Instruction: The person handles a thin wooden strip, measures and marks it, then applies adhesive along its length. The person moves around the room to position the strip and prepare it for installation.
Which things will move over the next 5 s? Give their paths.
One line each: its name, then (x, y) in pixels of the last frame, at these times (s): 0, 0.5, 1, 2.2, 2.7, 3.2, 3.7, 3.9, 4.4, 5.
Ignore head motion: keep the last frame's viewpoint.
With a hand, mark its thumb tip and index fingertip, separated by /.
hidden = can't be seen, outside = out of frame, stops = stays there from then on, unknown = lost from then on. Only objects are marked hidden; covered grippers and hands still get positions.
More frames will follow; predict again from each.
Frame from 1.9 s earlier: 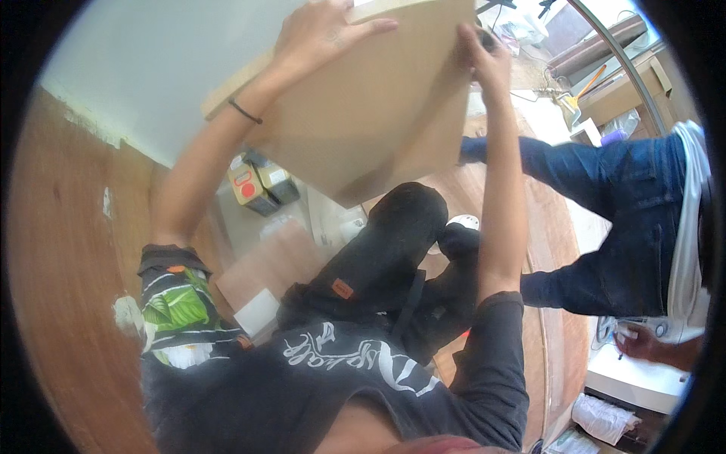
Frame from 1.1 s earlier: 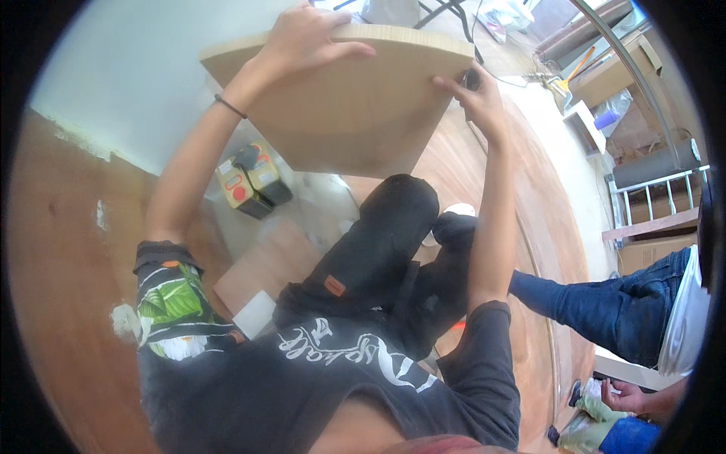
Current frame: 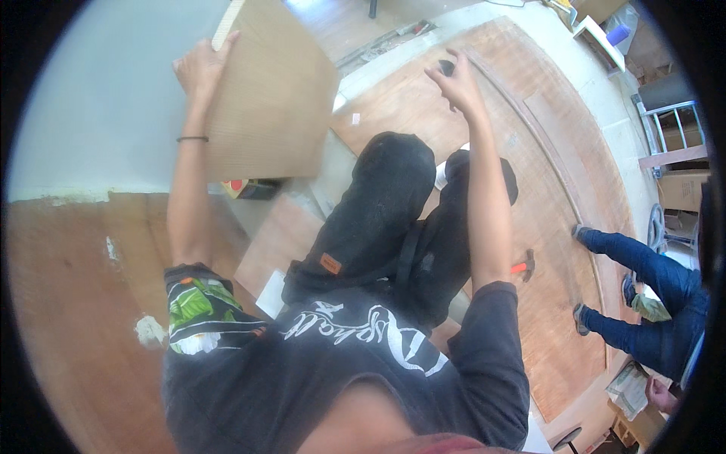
light wooden panel with banded edges: (270, 96) (255, 106) (262, 117) (254, 132) (252, 129) (250, 128) (249, 122) (249, 118) (252, 109) (254, 111)
small dark hand tool: (447, 69) (438, 66) (439, 70) (435, 86) (430, 92) (424, 93) (417, 95) (415, 100) (414, 116) (417, 128)
left hand: (244, 36)/(216, 61) (230, 42)/(205, 66) (237, 52)/(213, 74) (217, 52)/(197, 68) (162, 179)/(154, 175) (192, 178)/(183, 170) (172, 177)/(172, 173) (170, 177)/(171, 174) (188, 109)/(176, 120) (209, 45)/(194, 51)
right hand: (424, 69)/(449, 52) (417, 69)/(445, 46) (417, 69)/(443, 43) (420, 87)/(439, 49) (412, 92)/(428, 58) (408, 92)/(424, 58) (404, 93)/(416, 57) (402, 99)/(414, 64) (406, 118)/(416, 82) (412, 132)/(419, 98)

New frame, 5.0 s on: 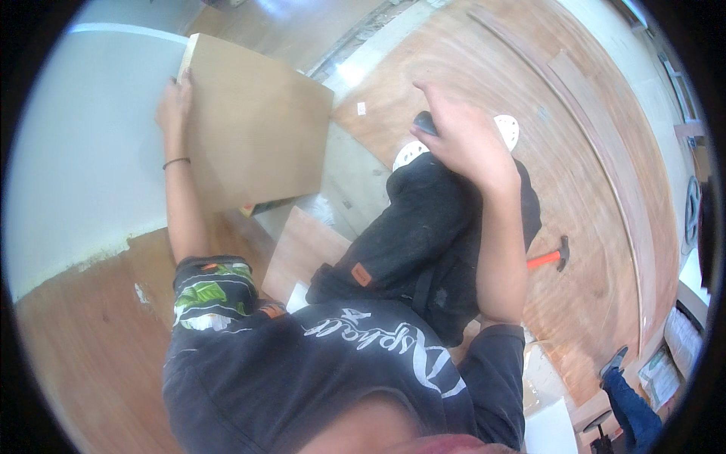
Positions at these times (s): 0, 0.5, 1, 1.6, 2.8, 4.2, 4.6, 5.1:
light wooden panel with banded edges: (255, 123) (251, 128) (250, 135) (287, 127) hidden hidden hidden hidden
small dark hand tool: (425, 123) (426, 124) (416, 120) (552, 360) (437, 365) hidden (380, 377) (377, 379)
thin wooden edging strip: hidden hidden hidden hidden (423, 355) (437, 362) (429, 370) (406, 389)
gray rectangular panel: hidden hidden hidden (413, 390) (413, 390) (386, 373) (383, 379) (372, 386)
left hand: (188, 71)/(176, 79) (194, 48)/(188, 49) (199, 35)/(186, 42) (314, 29)/(305, 13) (471, 354)/(480, 373) (426, 372)/(427, 369) (418, 381)/(418, 378) (398, 391)/(399, 387)
right hand: (420, 127)/(422, 86) (422, 129)/(426, 93) (412, 130)/(414, 104) (554, 348)/(553, 334) (440, 359)/(436, 364) (396, 367)/(396, 357) (389, 367)/(387, 361) (386, 370)/(380, 367)

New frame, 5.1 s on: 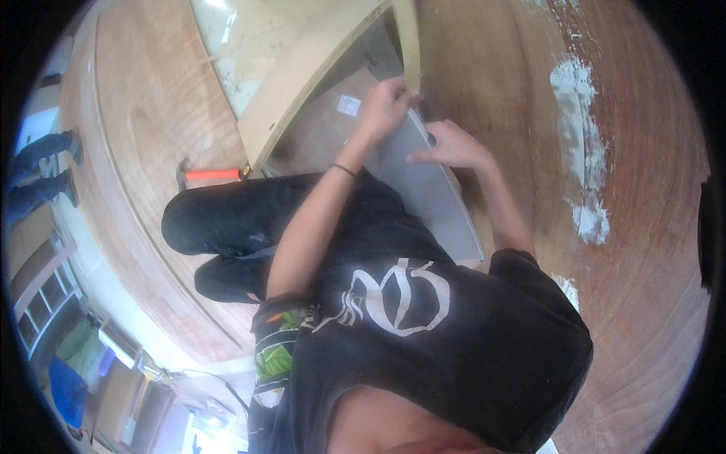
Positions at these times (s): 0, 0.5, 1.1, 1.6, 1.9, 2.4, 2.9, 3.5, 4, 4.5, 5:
small dark hand tool: (432, 138) (421, 136) (430, 148) (436, 157) (439, 167) (433, 167) hidden hidden hidden hidden hidden
thin wooden edging strip: (411, 57) (396, 60) (371, 69) (383, 85) (385, 70) (420, 46) (350, 198) (283, 368) (264, 347) (293, 368) (308, 326)
gray rectangular panel: (429, 187) (425, 193) (420, 189) (421, 188) (421, 189) (414, 190) (413, 172) (406, 170) (414, 141) (419, 120) (402, 135)
left hand: (415, 93)/(413, 91) (408, 90)/(409, 90) (392, 86)/(395, 86) (380, 65)/(381, 64) (390, 55)/(392, 54) outside unknown
right hand: (410, 163)/(422, 146) (399, 157)/(412, 145) (415, 139)/(428, 131) (418, 179)/(439, 141) (417, 185)/(440, 146) (418, 188)/(440, 147) (417, 155)/(426, 133) (413, 153)/(420, 132) (422, 130)/(433, 128) (437, 116)/(452, 95) (389, 96)/(382, 75)

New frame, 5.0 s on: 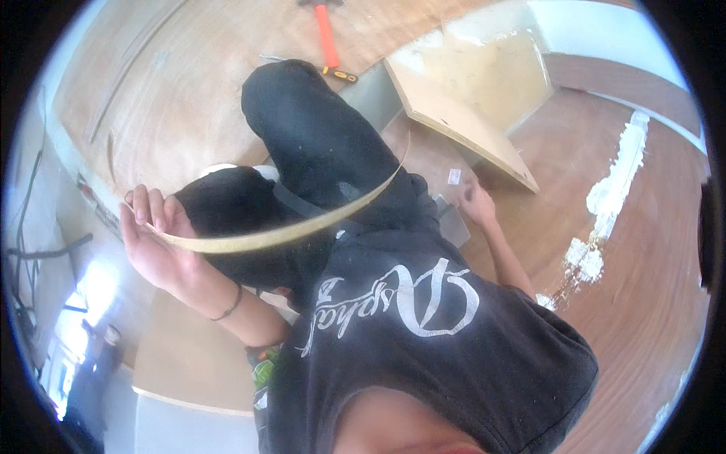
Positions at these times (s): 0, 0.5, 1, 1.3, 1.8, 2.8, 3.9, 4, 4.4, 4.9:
thin wooden edging strip: (252, 242) (267, 230) (320, 255) (282, 272) (278, 291) (274, 261) (276, 235) (275, 243) (275, 208) (269, 171)
metal file with black and yellow handle: (320, 69) (320, 69) (320, 69) (320, 69) hidden hidden (349, 71) (363, 72) (335, 86) (274, 138)
left hand: (119, 209)/(127, 206) (179, 293)/(178, 291) (258, 310)/(240, 327) (303, 273)/(271, 275) (282, 298)/(260, 307) (252, 326)/(230, 333) (291, 265)/(268, 264) (287, 260)/(267, 261) (273, 195)/(279, 188) (270, 168)/(274, 155)
right hand: (455, 197)/(465, 184) (409, 137)/(404, 117) (376, 58)/(368, 48) (340, 37)/(330, 37) (363, 62)/(354, 54) (302, 226)/(281, 239) (343, 65)/(340, 76) (360, 65)/(352, 81) (368, 142)/(360, 124) (328, 165)/(337, 155)

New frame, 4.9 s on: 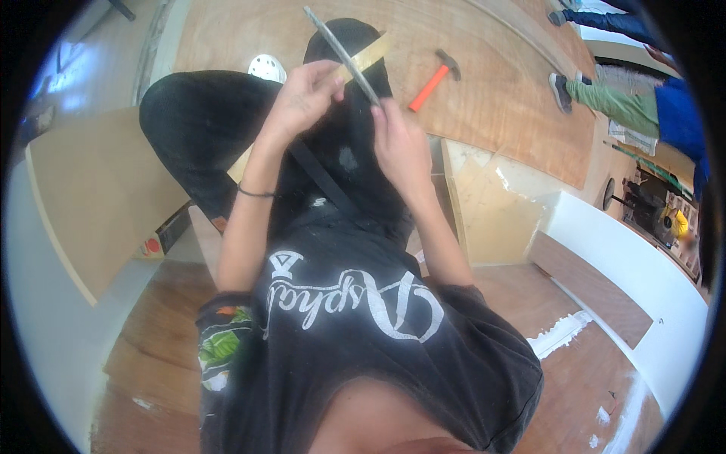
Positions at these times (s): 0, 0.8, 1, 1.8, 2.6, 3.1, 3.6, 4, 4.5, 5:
thin wooden edging strip: (338, 77) (347, 69) (343, 76) (343, 89) (348, 98) (335, 104) (324, 140) (324, 118) (338, 132) (348, 114)
metal file with black and yellow handle: (354, 70) (362, 57) (351, 65) (411, 86) (418, 91) (420, 68) (409, 70) (403, 70) (403, 79) (402, 93)
left hand: (346, 73)/(349, 74) (349, 72)/(353, 71) (346, 75)/(349, 71) (349, 89)/(357, 86) (328, 120)/(326, 113) (306, 159)/(310, 135) (305, 192)/(323, 167) (276, 183)/(287, 201) (283, 215)/(286, 232) (301, 183)/(299, 170)
right hand: (376, 110)/(384, 113) (375, 100)/(383, 106) (373, 96)/(380, 103) (395, 107)/(387, 118) (385, 79)/(386, 87) (416, 56)/(407, 68) (390, 78)/(392, 84) (413, 81)/(400, 82) (356, 104)/(326, 115) (365, 91)/(341, 89)

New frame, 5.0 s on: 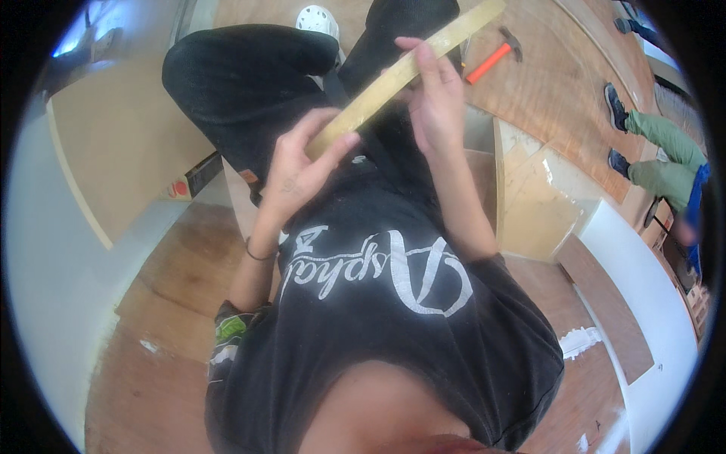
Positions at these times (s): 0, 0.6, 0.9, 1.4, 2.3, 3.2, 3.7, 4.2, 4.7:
thin wooden edging strip: (403, 70) (402, 67) (405, 69) (415, 95) (403, 83) (368, 120) (375, 94) stops
left hand: (342, 136)/(342, 122) (319, 126)/(316, 118) (317, 128)/(311, 123) (287, 122)/(278, 127) (314, 164)/(321, 166) (334, 168)/(328, 146) (304, 172)/(315, 153) (306, 159)/(307, 154) (304, 147)/(302, 143)
right hand: (425, 48)/(397, 43) (385, 72)/(381, 52) (375, 81)/(375, 60) (409, 78)/(416, 62) (391, 86)/(387, 59) (341, 151)/(332, 134) (326, 135)/(319, 135) (319, 134)/(313, 135) (322, 129)/(314, 128)

